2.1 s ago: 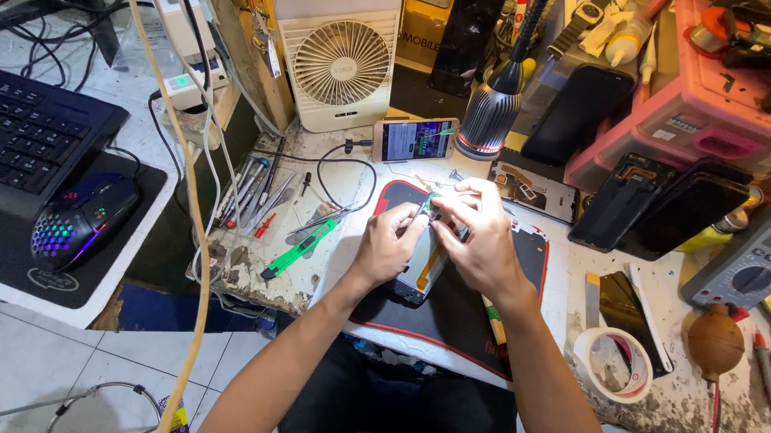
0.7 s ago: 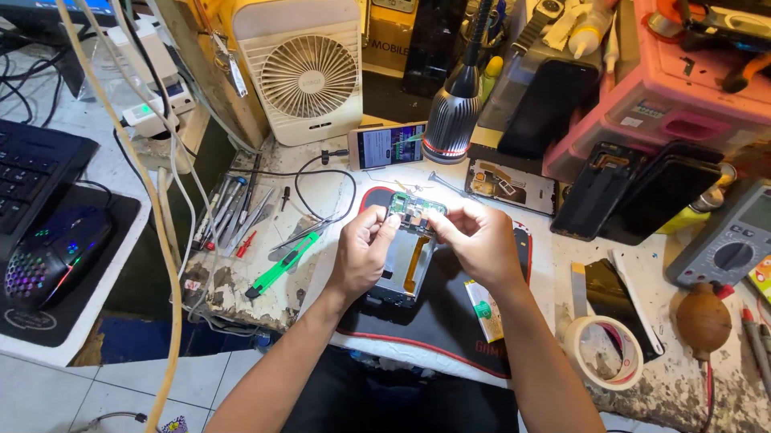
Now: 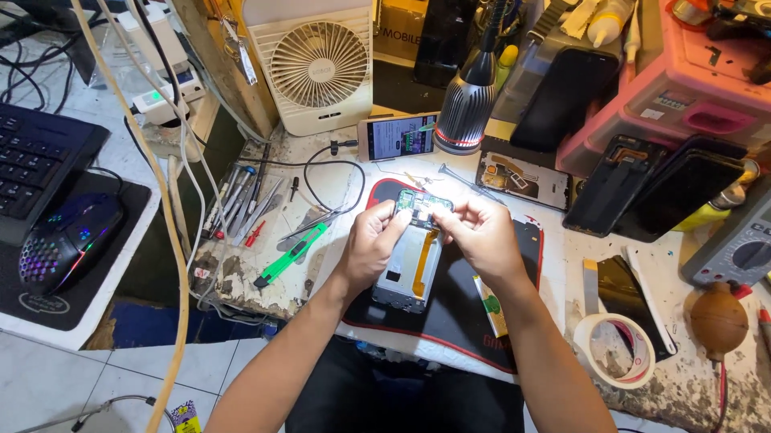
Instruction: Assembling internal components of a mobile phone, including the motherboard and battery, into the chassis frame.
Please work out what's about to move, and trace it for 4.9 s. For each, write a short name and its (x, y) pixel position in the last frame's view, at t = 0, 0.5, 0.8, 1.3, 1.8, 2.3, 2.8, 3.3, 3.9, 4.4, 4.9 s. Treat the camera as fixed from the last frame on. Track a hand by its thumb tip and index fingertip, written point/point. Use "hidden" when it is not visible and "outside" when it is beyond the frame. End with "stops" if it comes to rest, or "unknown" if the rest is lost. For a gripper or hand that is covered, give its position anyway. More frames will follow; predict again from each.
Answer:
opened phone chassis with green motherboard and orange flex cable: (411, 251) (416, 244) (413, 242) (413, 245) (412, 247) (409, 243) (410, 241) (409, 246) (411, 252) (412, 254) (370, 224)
left hand: (415, 209)/(416, 236) (434, 237)/(430, 219) (428, 230)/(422, 213) (428, 234)/(421, 216) (427, 238)/(421, 221) (422, 228)/(416, 209) (421, 220)/(420, 208) (419, 219)/(425, 228) (418, 217)/(424, 235) (418, 217)/(421, 241) (361, 197)/(363, 195)
right hand: (435, 214)/(435, 217) (439, 211)/(443, 213) (437, 219)/(435, 222) (436, 223)/(437, 226) (436, 230)/(438, 233) (431, 220)/(424, 233) (425, 220)/(423, 232) (429, 220)/(429, 228) (424, 216)/(421, 223) (431, 212)/(428, 223) (456, 222)/(450, 215)

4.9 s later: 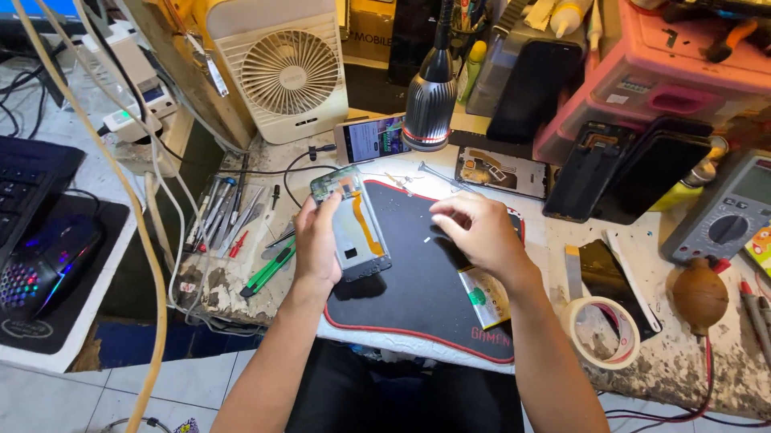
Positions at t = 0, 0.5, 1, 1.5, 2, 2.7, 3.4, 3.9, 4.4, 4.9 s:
opened phone chassis with green motherboard and orange flex cable: (352, 225) (359, 225) (375, 233) (401, 261) (402, 278) (403, 277) (401, 267) stops
tiny dark camera module: hidden hidden hidden hidden hidden hidden (395, 182) (417, 207) (424, 202) (416, 201)
left hand: (340, 198)/(343, 196) (345, 199)/(350, 193) (379, 215)/(378, 194) (392, 242)/(389, 219) (387, 186)/(387, 194) (401, 169)/(408, 162) (395, 180)/(398, 174) (413, 206)/(417, 211) (417, 208)/(424, 194) (415, 202)/(419, 192)
right hand: (437, 217)/(430, 211) (506, 179)/(501, 176) (537, 171)/(529, 172) (414, 266)/(415, 242) (407, 284)/(422, 271) (408, 281)/(420, 269) (409, 275)/(423, 266) (426, 200)/(418, 200) (432, 204)/(427, 210) (424, 199)/(416, 198)

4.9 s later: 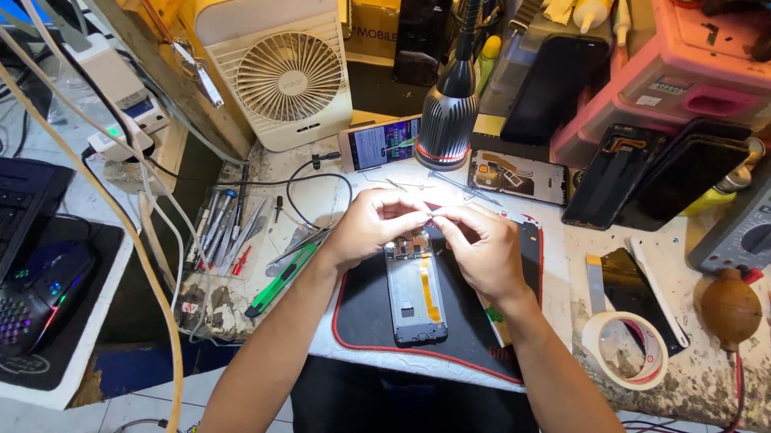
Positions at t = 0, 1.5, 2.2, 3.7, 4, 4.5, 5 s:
tiny dark camera module: (430, 216) (395, 239) (392, 242) hidden hidden hidden hidden
left hand: (429, 218)/(433, 206) (381, 240)/(390, 240) (385, 241)/(391, 239) (384, 237)/(386, 243) (383, 239)/(384, 242) (385, 239)/(391, 238) (386, 243)/(391, 248)
right hand: (439, 214)/(431, 214) (413, 253)/(403, 240) (417, 255)/(398, 246) (412, 256)/(402, 246) (411, 254)/(401, 241) (412, 254)/(403, 244) (422, 246)/(408, 239)

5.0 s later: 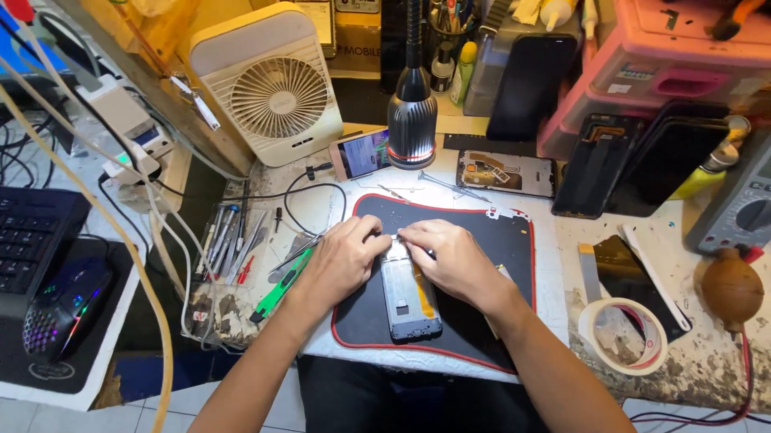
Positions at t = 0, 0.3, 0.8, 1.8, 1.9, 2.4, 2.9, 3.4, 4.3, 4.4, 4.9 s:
left hand: (377, 243)/(383, 248) (373, 250)/(387, 246) (350, 240)/(372, 231) (382, 245)/(389, 227) (382, 242)/(390, 230) (372, 257)/(373, 258) (389, 277)/(382, 280) (375, 257)/(372, 260) (378, 248)/(374, 259) (379, 250)/(372, 260) (376, 247)/(379, 247)
right hand: (411, 243)/(398, 238) (425, 211)/(412, 208) (407, 192)/(412, 191) (397, 229)/(391, 229) (400, 229)/(399, 231) (402, 226)/(399, 230) (403, 238)/(395, 245) (406, 246)/(400, 247) (404, 258)/(399, 259) (403, 257)/(399, 259) (399, 257)/(394, 252)

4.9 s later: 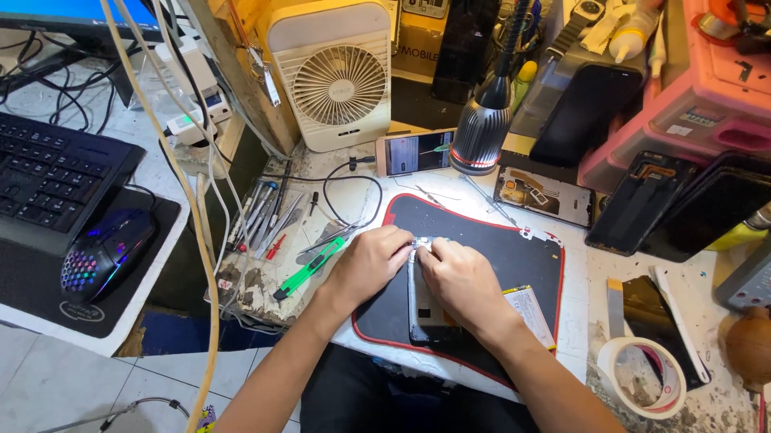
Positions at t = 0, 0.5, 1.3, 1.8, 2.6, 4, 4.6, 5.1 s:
left hand: (408, 247)/(411, 247) (405, 248)/(413, 248) (410, 246)/(410, 254) (412, 245)/(412, 251) (405, 244)/(410, 247) (406, 250)/(412, 255) (406, 250)/(414, 249) (387, 239)/(396, 229)
right hand: (427, 261)/(423, 255) (428, 260)/(426, 254) (431, 260)/(426, 260) (434, 261)/(423, 258) (433, 262)/(423, 255) (430, 260)/(425, 260) (416, 188)/(416, 168) (438, 289)/(453, 251)

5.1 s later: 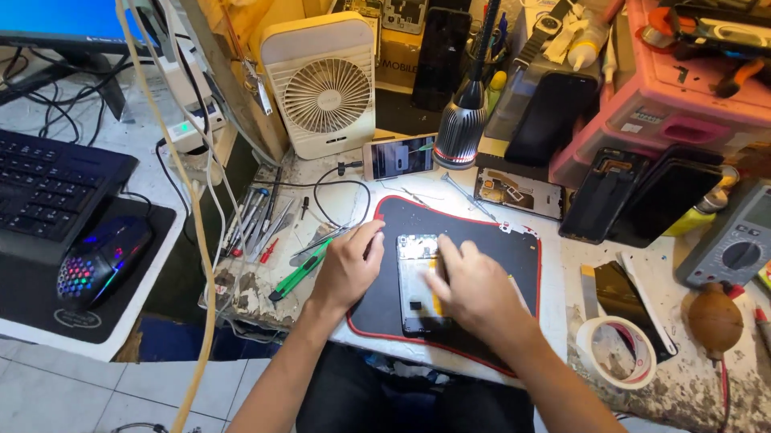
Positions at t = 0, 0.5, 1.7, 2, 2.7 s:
opened phone chassis with green motherboard and orange flex cable: (422, 284) (415, 278) (422, 322) (417, 322) (420, 314)
left hand: (379, 235)/(386, 225) (397, 263)/(385, 242) (431, 285)/(433, 299) (430, 281)/(434, 296) (432, 280)/(437, 289)
right hand: (428, 280)/(440, 244) (399, 308)/(452, 245) (447, 275)/(442, 286) (446, 272)/(438, 292) (442, 275)/(437, 294)

